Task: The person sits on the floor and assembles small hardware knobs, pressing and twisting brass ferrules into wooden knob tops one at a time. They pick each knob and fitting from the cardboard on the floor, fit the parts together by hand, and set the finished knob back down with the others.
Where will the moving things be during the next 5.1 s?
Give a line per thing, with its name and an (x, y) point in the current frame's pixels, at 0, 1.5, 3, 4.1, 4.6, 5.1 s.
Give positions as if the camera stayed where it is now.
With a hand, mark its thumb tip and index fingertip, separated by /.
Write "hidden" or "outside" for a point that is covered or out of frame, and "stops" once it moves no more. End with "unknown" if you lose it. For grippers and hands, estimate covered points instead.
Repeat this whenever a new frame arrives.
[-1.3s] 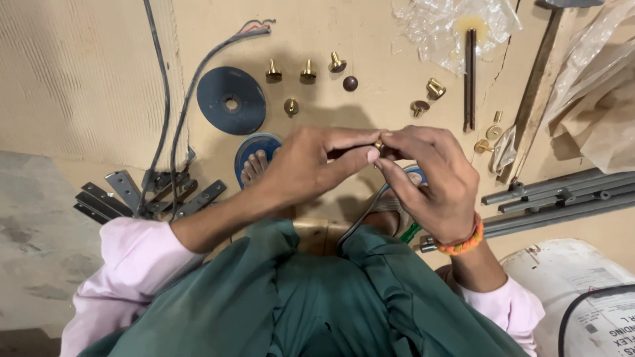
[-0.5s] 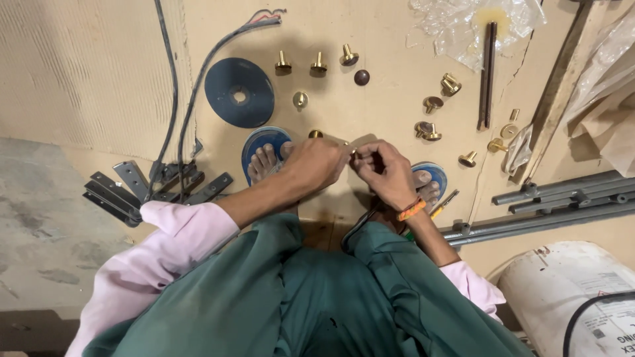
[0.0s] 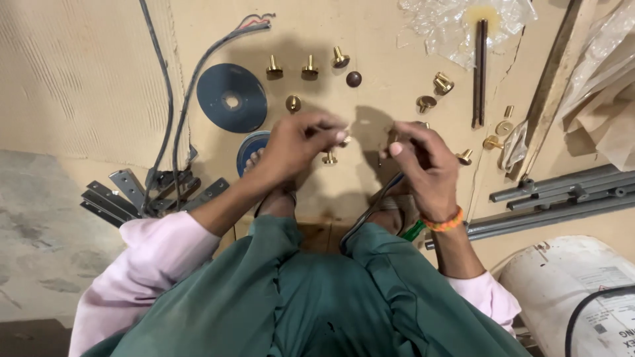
brown wooden knob cap: (394, 139) (404, 178) (404, 178) (409, 179) (410, 180) (413, 186)
brass knob fitting: (343, 139) (397, 169) (398, 171) (404, 171) (404, 172) (407, 178)
left hand: (338, 139)/(340, 130) (380, 177)/(404, 156) (383, 176)/(407, 156) (384, 181)/(406, 162) (382, 181)/(405, 162) (386, 189)/(410, 168)
right hand: (393, 150)/(396, 130) (398, 193)/(423, 157) (407, 189)/(426, 163) (405, 189)/(431, 169) (401, 191)/(434, 169) (403, 195)/(439, 175)

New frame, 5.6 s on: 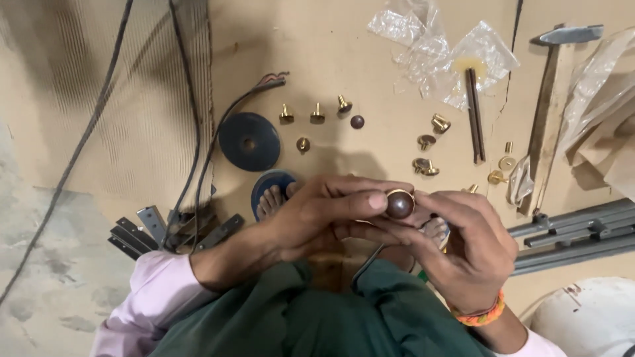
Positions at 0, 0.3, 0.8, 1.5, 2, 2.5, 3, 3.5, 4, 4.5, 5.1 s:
brown wooden knob cap: (400, 205) (399, 197) (398, 202) (392, 198) (384, 198) (375, 199) (371, 197) (373, 197) (386, 194) (398, 193) (400, 184)
brass knob fitting: (398, 196) (399, 189) (391, 194) (380, 187) (373, 192) (366, 192) (364, 192) (365, 192) (346, 172) (326, 152) (326, 152)
brass knob fitting: (303, 145) (303, 145) (303, 145) (303, 145) (303, 145) (303, 145) (303, 145) (303, 145) (303, 145) (309, 137) (363, 167)
left hand: (377, 199)/(408, 193) (374, 189)/(407, 185) (377, 198)/(407, 190) (372, 198)/(394, 183) (366, 200)/(381, 187) (359, 198)/(371, 189) (356, 195)/(369, 187) (359, 196)/(369, 186) (337, 184)/(338, 178) (315, 148)/(312, 136) (344, 159)/(360, 151)
right hand: (400, 223)/(430, 194) (417, 214)/(434, 190) (407, 213)/(415, 188) (393, 205)/(406, 184) (381, 208)/(392, 185) (374, 210)/(378, 188) (372, 209)/(375, 188) (374, 210)/(376, 187) (385, 202)/(393, 181) (392, 198)/(401, 179) (398, 198)/(407, 174)

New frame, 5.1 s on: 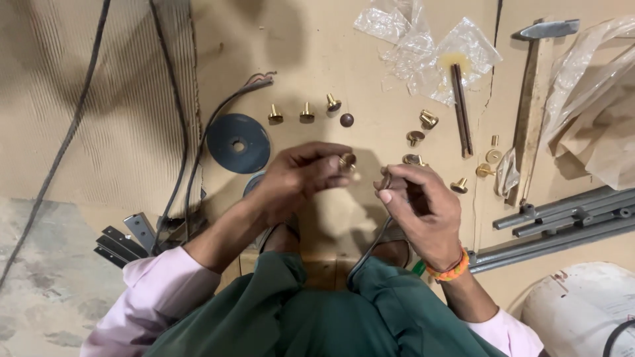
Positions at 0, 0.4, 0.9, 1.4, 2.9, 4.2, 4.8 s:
brown wooden knob cap: (386, 180) (376, 179) (377, 181) (382, 184) (367, 197) (348, 189) (374, 174)
brass knob fitting: (347, 162) (368, 179) (366, 174) (368, 173) (365, 182) (331, 177) (282, 152)
left hand: (331, 159)/(346, 151) (353, 175)/(372, 167) (354, 183)/(377, 169) (357, 189)/(377, 170) (345, 191)/(374, 184) (328, 184)/(332, 173) (277, 122)/(272, 103)
right hand: (385, 194)/(392, 170) (378, 192)/(390, 167) (377, 192)/(390, 167) (381, 196)/(398, 171) (383, 211)/(399, 174) (350, 197)/(361, 184) (378, 181)/(384, 171)

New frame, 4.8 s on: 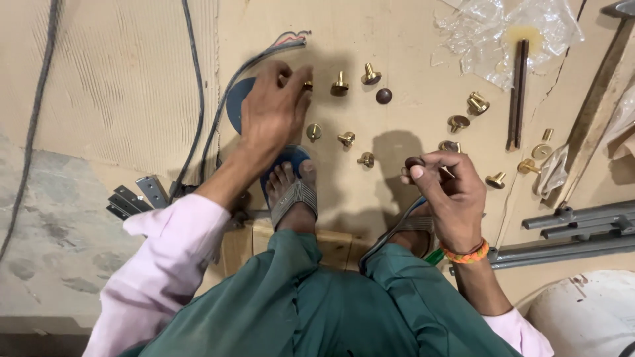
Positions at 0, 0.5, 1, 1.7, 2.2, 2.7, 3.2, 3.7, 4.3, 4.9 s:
brown wooden knob cap: (414, 164) (411, 159) (405, 169) (423, 188) (418, 193) (419, 188) (422, 193) (410, 191) (414, 189) hidden
brass knob fitting: (306, 85) (392, 153) (400, 162) (421, 179) (422, 180) (422, 176) (418, 182) (407, 183) (388, 162) (323, 126)
left hand: (308, 90)/(304, 67) (375, 152)/(390, 134) (385, 171)/(404, 154) (397, 195)/(418, 170) (397, 193)/(418, 177) (394, 180)/(419, 178) (396, 192)/(421, 177) (392, 197)/(409, 179) (372, 170)/(378, 157) (317, 145)/(328, 126)
right hand: (418, 172)/(426, 160) (419, 170)/(427, 149) (411, 183)/(425, 157) (415, 194)/(441, 179) (417, 203)/(448, 180) (444, 197)/(459, 170) (425, 205)/(443, 181) (411, 203)/(430, 179) (414, 192)/(424, 183) (523, 165)/(531, 163)

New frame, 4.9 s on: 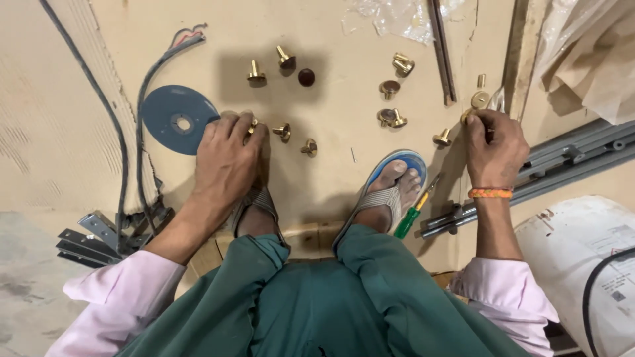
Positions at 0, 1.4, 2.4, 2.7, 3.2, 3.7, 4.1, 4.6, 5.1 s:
brown wooden knob cap: hidden (348, 168) (360, 181) (359, 182) (351, 183) (350, 185) (351, 184) (344, 171) (346, 148)
brass knob fitting: (467, 117) (344, 162) (351, 175) (351, 177) (344, 175) (345, 176) (350, 175) (337, 165) (301, 152)
left hand: (255, 146)/(261, 123) (329, 175)/(349, 151) (338, 192)/(359, 165) (337, 198)/(358, 167) (329, 190)/(353, 166) (324, 187)/(351, 167) (323, 182)/(351, 167) (323, 173)/(334, 158) (299, 156)/(300, 142)
right hand: (472, 116)/(480, 112) (364, 175)/(365, 155) (362, 190)/(379, 165) (361, 190)/(379, 166) (362, 198)/(376, 166) (364, 196)/(373, 167) (367, 201)/(378, 163) (343, 183)/(354, 161) (347, 156)/(346, 144)

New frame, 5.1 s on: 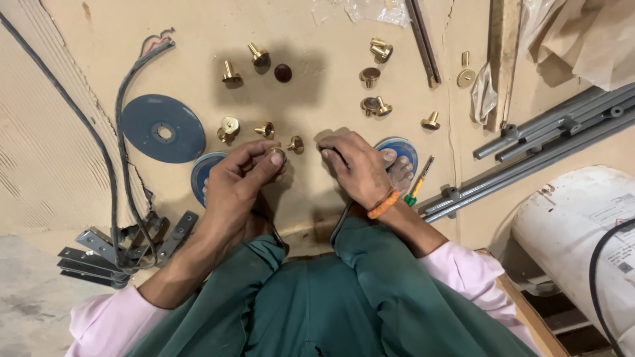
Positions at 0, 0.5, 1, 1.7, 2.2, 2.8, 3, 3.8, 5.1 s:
brown wooden knob cap: (283, 72) (283, 72) (283, 72) (283, 72) (283, 72) (303, 78) (318, 115) (323, 168) (336, 172)
flat-headed brass knob fitting: (466, 77) (466, 77) (466, 80) (422, 128) (367, 144) (301, 162) (298, 148) (322, 160) (331, 167)
left hand: (276, 159)/(278, 145) (277, 162)/(280, 151) (280, 173)/(283, 158) (277, 181)/(282, 158) (297, 186)/(304, 175) (282, 169)/(297, 153) (273, 158)/(292, 137) (291, 180)/(315, 152) (300, 192)/(323, 156)
right hand: (328, 154)/(325, 142) (412, 125)/(416, 120) (472, 88)/(480, 76) (428, 133)/(427, 115) (326, 165)/(329, 158) (299, 90)/(304, 71) (317, 125)/(321, 108) (327, 177)/(328, 151) (344, 178)/(349, 157)

